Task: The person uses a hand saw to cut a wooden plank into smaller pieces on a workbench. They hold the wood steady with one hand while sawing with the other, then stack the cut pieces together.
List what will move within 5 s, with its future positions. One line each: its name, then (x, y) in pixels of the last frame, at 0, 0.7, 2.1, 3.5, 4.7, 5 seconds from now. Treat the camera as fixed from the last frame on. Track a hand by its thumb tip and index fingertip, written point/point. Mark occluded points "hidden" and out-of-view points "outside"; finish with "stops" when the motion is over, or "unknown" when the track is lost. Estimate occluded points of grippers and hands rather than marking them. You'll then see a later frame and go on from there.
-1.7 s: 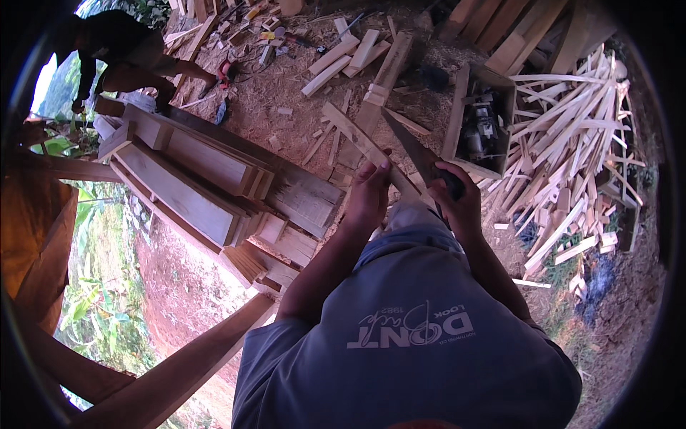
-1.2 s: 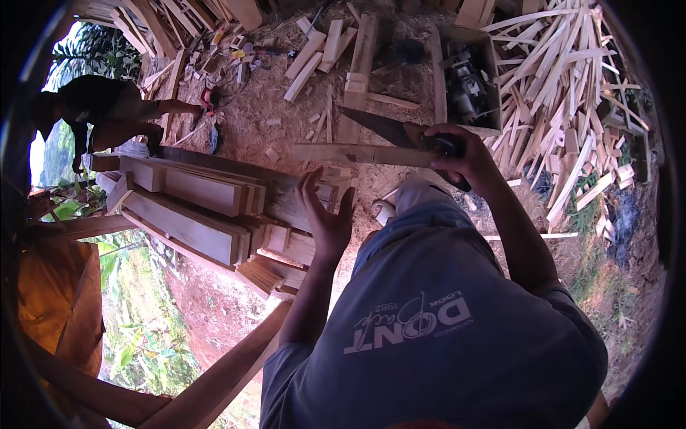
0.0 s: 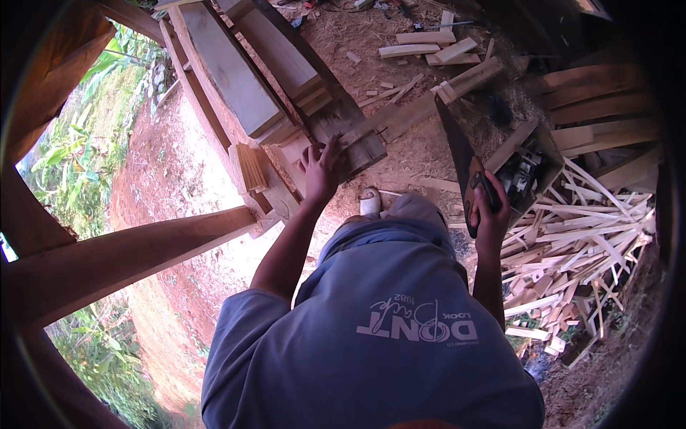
hand saw with black handle: (465, 161) (406, 133) (407, 165) (407, 153) (411, 154) (413, 158)
narrow wooden plank: (367, 128) (385, 119) (384, 127) (382, 119) stops
left hand: (341, 159)/(335, 141) (368, 134)/(362, 118) (374, 140)/(367, 131) (372, 132)/(363, 125) (367, 132)/(360, 120) (368, 135)/(362, 125)
right hand: (477, 190)/(485, 173) (430, 177)/(436, 149) (433, 225)/(440, 195) (437, 205)/(443, 175) (448, 209)/(452, 178) (445, 207)/(450, 177)

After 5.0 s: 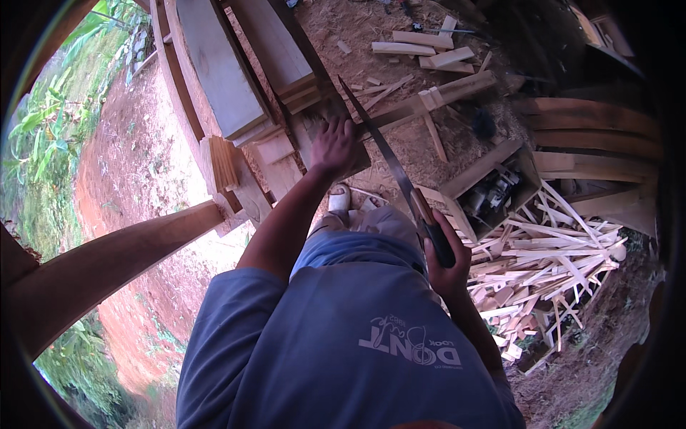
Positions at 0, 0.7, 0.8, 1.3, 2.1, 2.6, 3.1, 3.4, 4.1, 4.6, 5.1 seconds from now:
hand saw with black handle: (403, 179) (408, 206) (404, 197) (382, 143) (410, 194) (384, 142) (401, 180) (376, 142) (406, 197) (393, 169) (373, 127)
right hand: (428, 235)/(438, 205) (420, 268)/(434, 234) (418, 259)/(428, 225) (397, 197)/(409, 168) (446, 259)/(454, 227) (410, 189)/(417, 162) (424, 233)/(434, 203) (397, 197)/(406, 169) (421, 257)/(434, 225) (416, 234)/(425, 203) (396, 180)/(403, 152)

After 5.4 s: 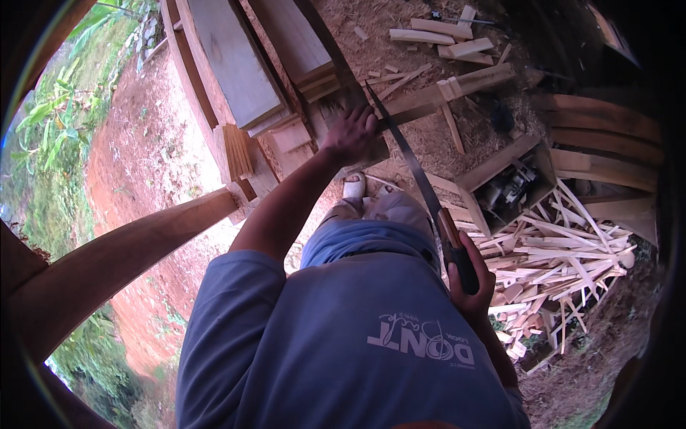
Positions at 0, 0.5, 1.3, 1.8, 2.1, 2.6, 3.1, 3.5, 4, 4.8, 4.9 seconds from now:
hand saw with black handle: (428, 194) (421, 180) (415, 179) (415, 179) (407, 160) (413, 161) (407, 145) (410, 146) (411, 152) (426, 180) (416, 149)
left hand: (379, 134)/(370, 119) (373, 129)/(367, 114) (371, 135)/(367, 119) (366, 128)/(357, 115) (365, 127)/(358, 115) (365, 134)/(363, 121) (370, 130)/(368, 120) stops
right hand: (451, 255)/(462, 224) (443, 245)/(455, 213) (415, 240)/(436, 204) (419, 241)/(432, 211) (409, 218)/(426, 187) (418, 216)/(432, 188) (414, 202)/(429, 172) (423, 199)/(435, 171) (422, 214)/(435, 182) (443, 238)/(458, 208) (429, 196)/(442, 168)

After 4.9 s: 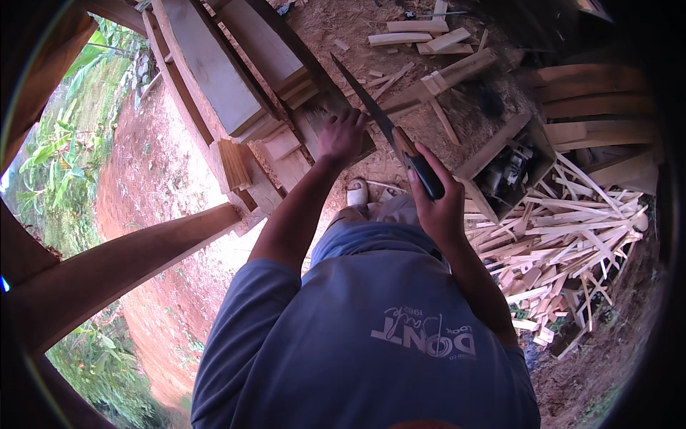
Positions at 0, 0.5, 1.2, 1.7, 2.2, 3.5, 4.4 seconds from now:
hand saw with black handle: (390, 131) (381, 121) (427, 182) (392, 129) (398, 139) (364, 100) (361, 107)
left hand: (359, 128)/(361, 118) (361, 130)/(362, 117) (359, 129)/(361, 116) (361, 122)/(357, 115) (360, 122)/(353, 111) (358, 121)/(347, 111) (352, 119)/(332, 102)
right hand: (412, 173)/(419, 144) (408, 162)/(413, 134) (459, 242)/(468, 205) (421, 174)/(427, 143) (427, 191)/(434, 161) (388, 145)/(394, 119) (383, 137)/(388, 114)

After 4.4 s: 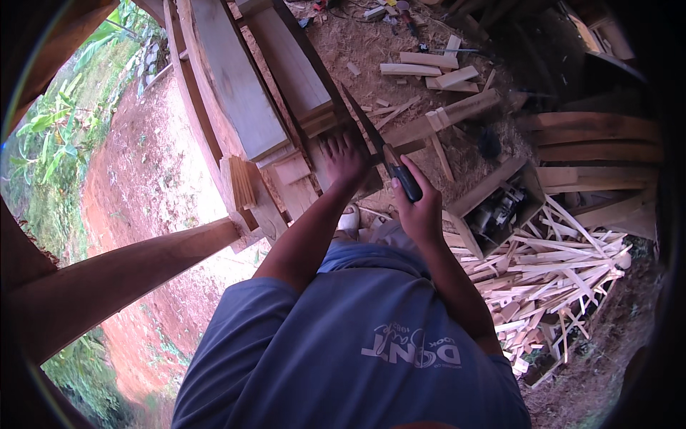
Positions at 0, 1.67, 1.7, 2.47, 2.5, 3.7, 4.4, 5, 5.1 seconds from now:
hand saw with black handle: (381, 148) (371, 129) (371, 129) (373, 132) (375, 133) (392, 161) (396, 165) (373, 140) (372, 140)
right hand: (397, 181)/(404, 158) (388, 164)/(394, 142) (388, 165)/(395, 143) (392, 172)/(398, 149) (394, 175)/(401, 152) (413, 198)/(418, 171) (422, 203)/(427, 176) (391, 179)/(397, 155) (391, 179)/(397, 155)

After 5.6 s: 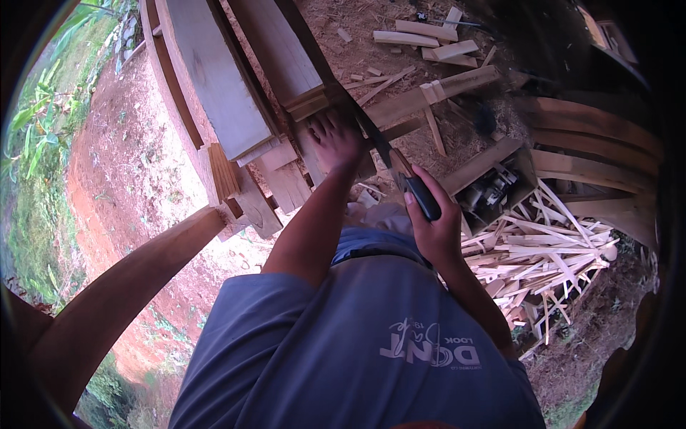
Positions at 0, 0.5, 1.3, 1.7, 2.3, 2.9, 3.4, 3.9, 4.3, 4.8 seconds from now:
hand saw with black handle: (386, 152) (373, 132) (380, 143) (389, 159) (412, 188) (401, 182) (375, 128) (388, 159) (378, 133) (390, 163)
narrow wooden plank: (372, 142) (372, 141) (366, 139) (360, 141) (350, 138) (360, 141) (366, 142) stops
left hand: (350, 124)/(330, 110) (361, 128)/(332, 109) (356, 130)/(325, 105) (343, 130)/(322, 110) (332, 124)/(314, 106) (358, 135)/(325, 108) (358, 135)/(331, 104) (360, 136)/(335, 108) (351, 127)/(334, 105) (366, 135)/(333, 108)
right hand: (411, 198)/(418, 166) (395, 180)/(401, 151) (404, 195)/(412, 166) (402, 217)/(412, 185) (417, 248)/(433, 213) (415, 242)/(428, 210) (391, 183)/(402, 156) (405, 211)/(416, 183) (392, 186)/(404, 159) (408, 217)/(417, 188)

